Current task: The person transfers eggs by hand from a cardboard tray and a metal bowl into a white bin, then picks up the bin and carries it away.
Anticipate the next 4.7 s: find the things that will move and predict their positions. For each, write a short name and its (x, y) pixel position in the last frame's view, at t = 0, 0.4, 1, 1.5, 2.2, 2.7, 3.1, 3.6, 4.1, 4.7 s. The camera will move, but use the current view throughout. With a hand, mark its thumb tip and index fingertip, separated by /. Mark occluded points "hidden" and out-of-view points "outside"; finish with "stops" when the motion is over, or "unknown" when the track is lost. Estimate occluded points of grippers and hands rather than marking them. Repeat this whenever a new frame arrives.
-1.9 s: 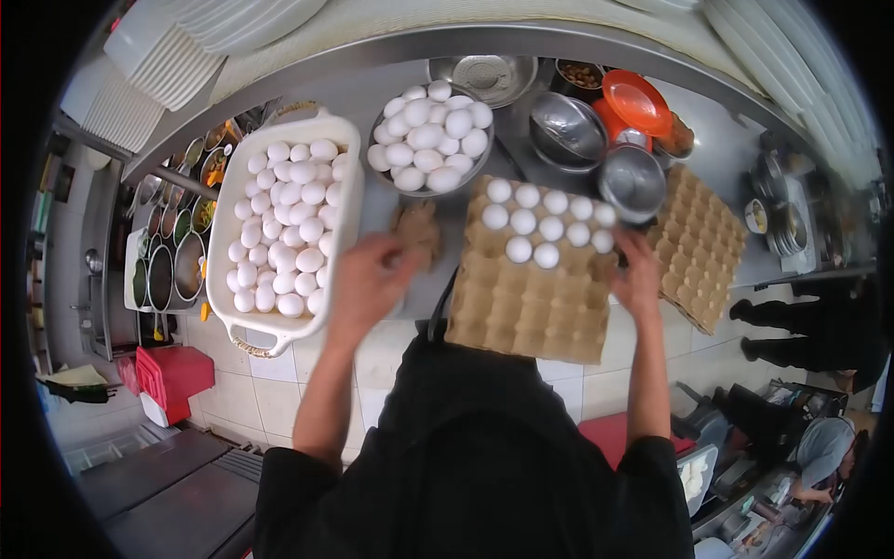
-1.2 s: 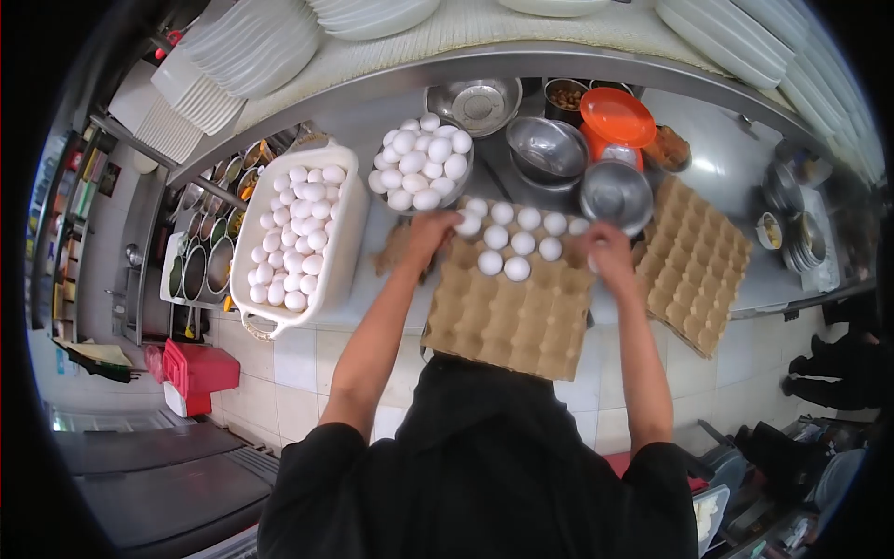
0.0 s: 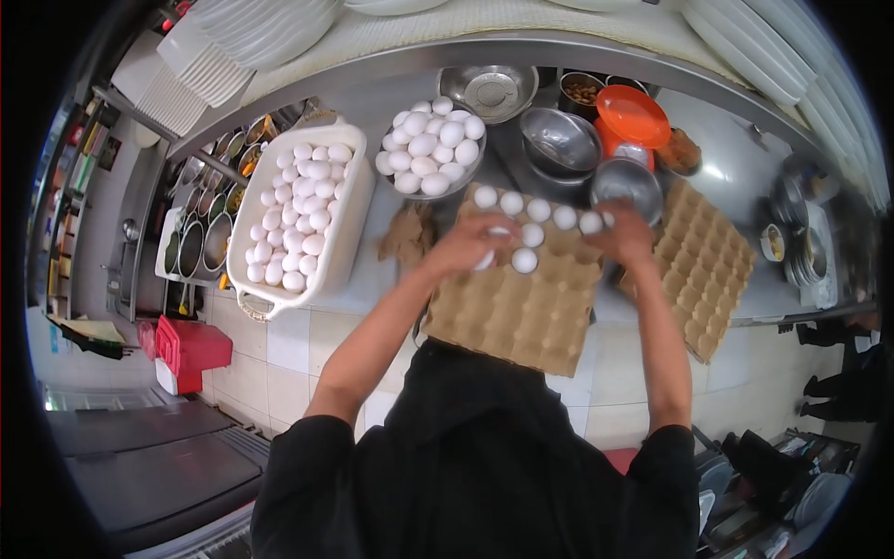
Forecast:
handful of white eggs: (489, 249) (525, 234) (263, 206) (265, 171) hidden hidden hidden hidden hidden hidden
handful of white eggs: (603, 221) (616, 218) (314, 143) (327, 145) hidden hidden hidden hidden hidden hidden
handful of white eggs: hidden hidden hidden hidden hidden (499, 222) (506, 222) (485, 196) (464, 185) (515, 194)
handful of white eggs: hidden hidden hidden hidden hidden (562, 215) (564, 221) (568, 229) (572, 220) (548, 201)
left hand: (511, 243)/(518, 230) (523, 264)/(530, 245) (287, 212)/(271, 195) (279, 172)/(266, 164) (289, 231)/(273, 216) (496, 226)/(476, 218) (503, 209)/(488, 220) (487, 212)/(486, 192) (467, 168)/(474, 175) (506, 212)/(512, 198)
right hand: (592, 238)/(600, 207) (619, 199)/(616, 195) (299, 156)/(314, 131) (314, 153)/(330, 137) (372, 148)/(378, 131) (567, 231)/(562, 204) (542, 211)/(550, 230) (574, 202)/(553, 216) (549, 208)/(551, 193) (540, 210)/(549, 190)

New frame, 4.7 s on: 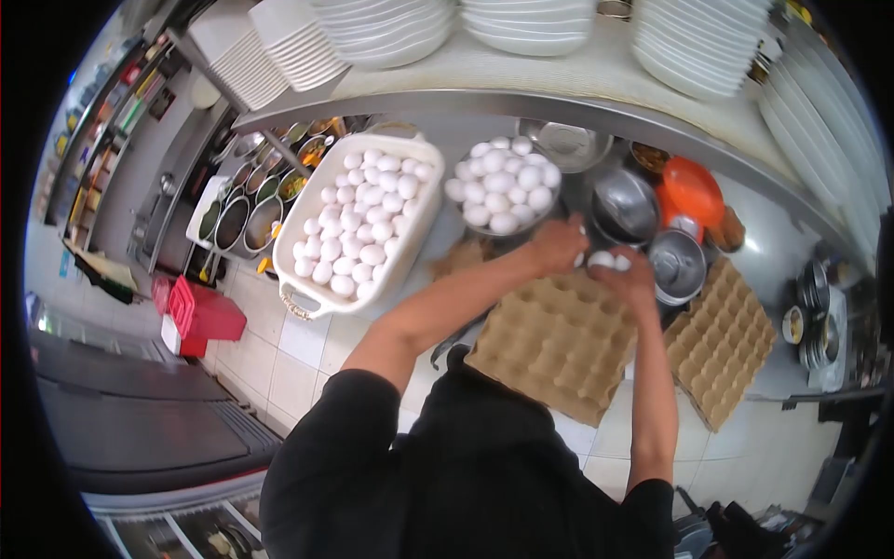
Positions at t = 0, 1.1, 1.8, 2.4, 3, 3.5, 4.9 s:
brown cardboard egg tray: (559, 335) (559, 335) (559, 335) (559, 335) (567, 324) (651, 361) (719, 342)
handful of white eggs: (578, 249) (343, 149) (317, 167) hidden hidden hidden hidden
handful of white eggs: (608, 261) (346, 181) (339, 184) hidden hidden hidden hidden
left hand: (567, 264)/(574, 251) (356, 157)/(349, 144) (318, 174)/(322, 164) (302, 248)/(304, 230) (486, 322)/(484, 295) (563, 382)/(577, 342) (499, 354)/(479, 339)
right hand: (599, 269)/(610, 250) (344, 195)/(346, 173) (339, 192)/(337, 176) (316, 216)/(311, 195) (591, 328)/(636, 323) (697, 385)/(730, 389) (589, 418)/(596, 393)

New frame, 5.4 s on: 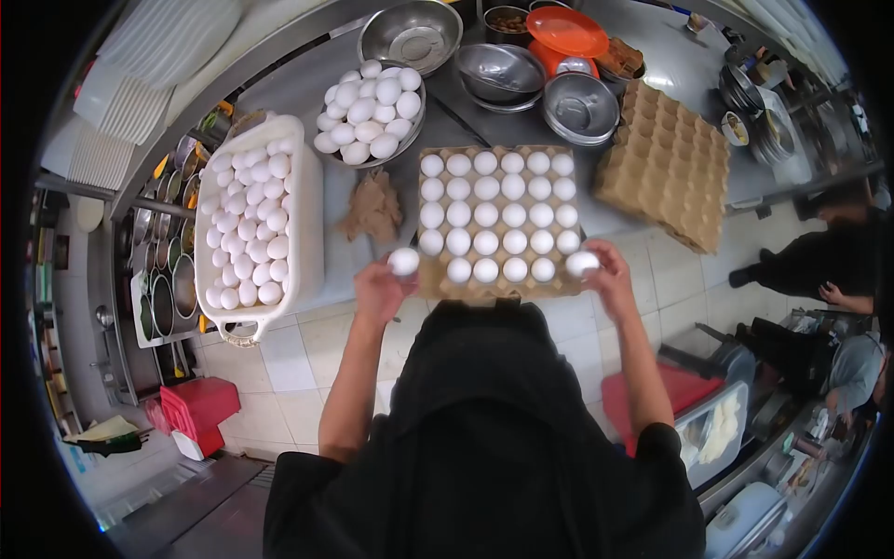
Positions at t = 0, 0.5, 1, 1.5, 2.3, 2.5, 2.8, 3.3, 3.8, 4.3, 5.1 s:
handful of white eggs: (404, 261) (453, 266) (415, 272) (485, 261) (252, 184) (221, 175) (227, 175) hidden hidden hidden hidden
handful of white eggs: (583, 263) (545, 269) (601, 248) (526, 258) (312, 215) (245, 226) (257, 234) (262, 224) hidden hidden hidden
handful of white eggs: hidden hidden hidden hidden hidden hidden hidden hidden (370, 223) (427, 237) (458, 236)
handful of white eggs: hidden hidden hidden hidden hidden hidden hidden hidden hidden (566, 241) (545, 240)
left hand: (391, 259)/(407, 263) (471, 268)/(444, 274) (411, 260)/(429, 256) (478, 282)/(489, 260) (264, 192)/(247, 173) (233, 178)/(219, 170) (238, 179)/(224, 172) (230, 188)/(214, 176) (290, 249)/(283, 232) (444, 247)/(418, 241) (470, 240)/(439, 242)
right hand: (586, 270)/(588, 253) (548, 288)/(549, 258) (602, 232)/(591, 222) (527, 281)/(516, 253) (309, 235)/(309, 198) (249, 245)/(243, 217) (264, 253)/(255, 232) (277, 249)/(259, 226) (509, 223)/(503, 192) (572, 256)/(567, 234) (550, 255)/(550, 232)

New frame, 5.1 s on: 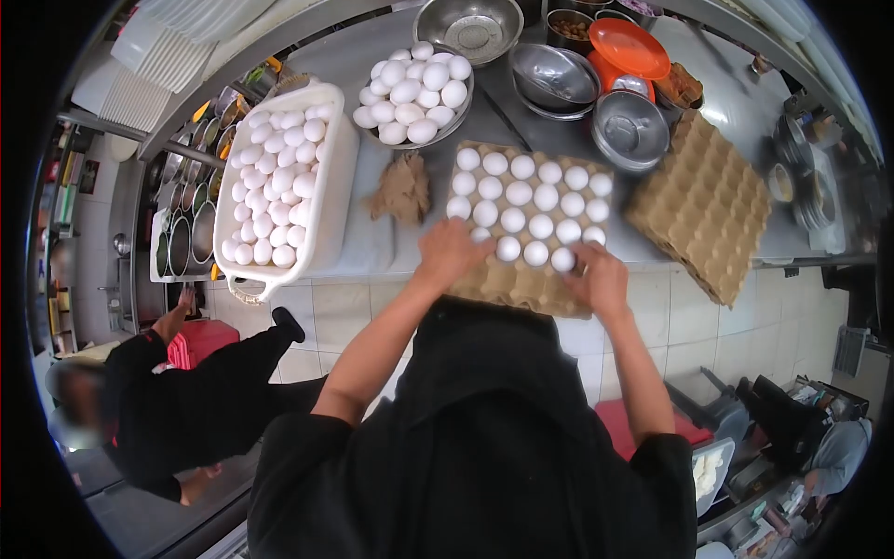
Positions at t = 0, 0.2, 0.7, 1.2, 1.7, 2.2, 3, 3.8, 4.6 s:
handful of white eggs: (479, 238) (481, 242) (492, 239) (479, 244) (258, 240) hidden hidden hidden hidden
handful of white eggs: (567, 259) (573, 257) (569, 253) (541, 246) (259, 183) (224, 219) hidden hidden hidden
handful of white eggs: hidden hidden hidden hidden hidden hidden (423, 201) (430, 201) (466, 199)
handful of white eggs: hidden hidden hidden hidden hidden hidden (578, 227) (616, 251) (595, 228)
left hand: (492, 243)/(461, 238) (484, 237)/(463, 247) (496, 246)/(504, 234) (489, 269)/(486, 235) (294, 254)/(283, 230) (283, 253)/(279, 231) (402, 245)/(395, 232) (435, 182)/(448, 190) (475, 184)/(486, 176)
right hand: (569, 274)/(573, 251) (570, 269)/(577, 249) (547, 265)/(554, 242) (528, 267)/(539, 239) (254, 205)/(262, 171) (220, 236)/(225, 214) (584, 222)/(578, 188) (607, 230)/(606, 225) (589, 209)/(583, 197)

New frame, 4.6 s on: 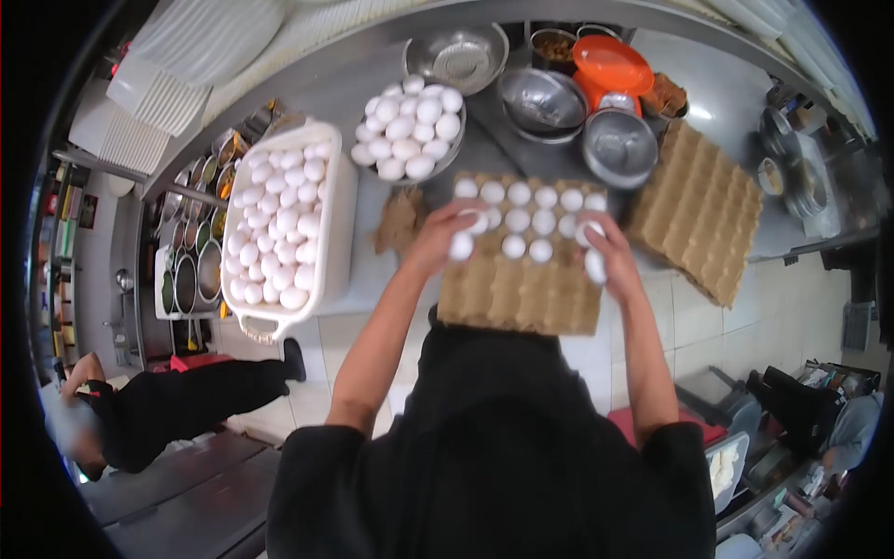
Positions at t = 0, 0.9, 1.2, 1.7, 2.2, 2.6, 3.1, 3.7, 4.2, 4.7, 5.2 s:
handful of white eggs: (468, 233) (287, 200) (276, 194) (252, 149) (241, 165) hidden hidden hidden hidden hidden hidden
handful of white eggs: (592, 249) (427, 196) (289, 147) (300, 128) (309, 154) hidden hidden hidden hidden hidden hidden
handful of white eggs: hidden hidden hidden hidden hidden hidden (343, 218) (463, 214) (433, 192) (486, 213) (513, 216)
handful of white eggs: hidden hidden hidden hidden hidden hidden (392, 224) (577, 230) (574, 225) (571, 220) (538, 219)
left hand: (475, 217)/(484, 208) (317, 203)/(297, 187) (298, 203)/(290, 189) (278, 149)/(276, 135) (253, 165)/(256, 150) (204, 207)/(203, 194) (197, 268)/(189, 255) (467, 220)/(449, 216) (438, 188)/(452, 191) (500, 216)/(474, 209) (507, 216)/(510, 203)
right hand: (586, 232)/(579, 220) (419, 214)/(430, 175) (285, 165)/(292, 134) (297, 142)/(305, 117) (312, 164)/(312, 141) (240, 249)/(241, 248) (250, 308)/(249, 297) (597, 248)/(591, 218) (597, 220)/(598, 211) (577, 234)/(583, 213) (549, 231)/(554, 202)

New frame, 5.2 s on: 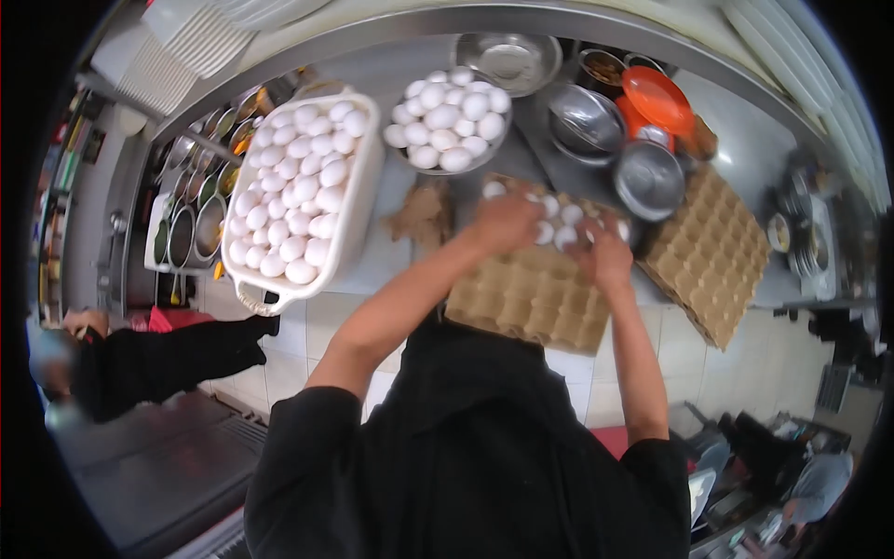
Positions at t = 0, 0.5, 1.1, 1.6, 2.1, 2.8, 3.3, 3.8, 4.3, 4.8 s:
handful of white eggs: (539, 228) (513, 213) (341, 132) (288, 246) (212, 253) (222, 233) hidden hidden hidden hidden
handful of white eggs: (573, 238) (553, 236) (545, 235) (407, 195) (238, 229) (218, 233) (235, 175) (253, 114) hidden hidden
left hand: (535, 227)/(540, 215) (506, 240)/(495, 205) (340, 152)/(328, 138) (286, 248)/(281, 225) (223, 252)/(211, 243) (229, 235)/(224, 231) (263, 252)/(263, 233) (228, 260)/(223, 249) (233, 262)/(230, 253) (243, 269)/(235, 245)
right hand: (573, 249)/(582, 222) (565, 254)/(578, 227) (566, 252)/(579, 233) (454, 219)/(469, 188) (304, 242)/(300, 219) (271, 242)/(263, 222) (278, 157)/(281, 154) (284, 114)/(296, 92) (271, 122)/(292, 94) (319, 136)/(329, 117)

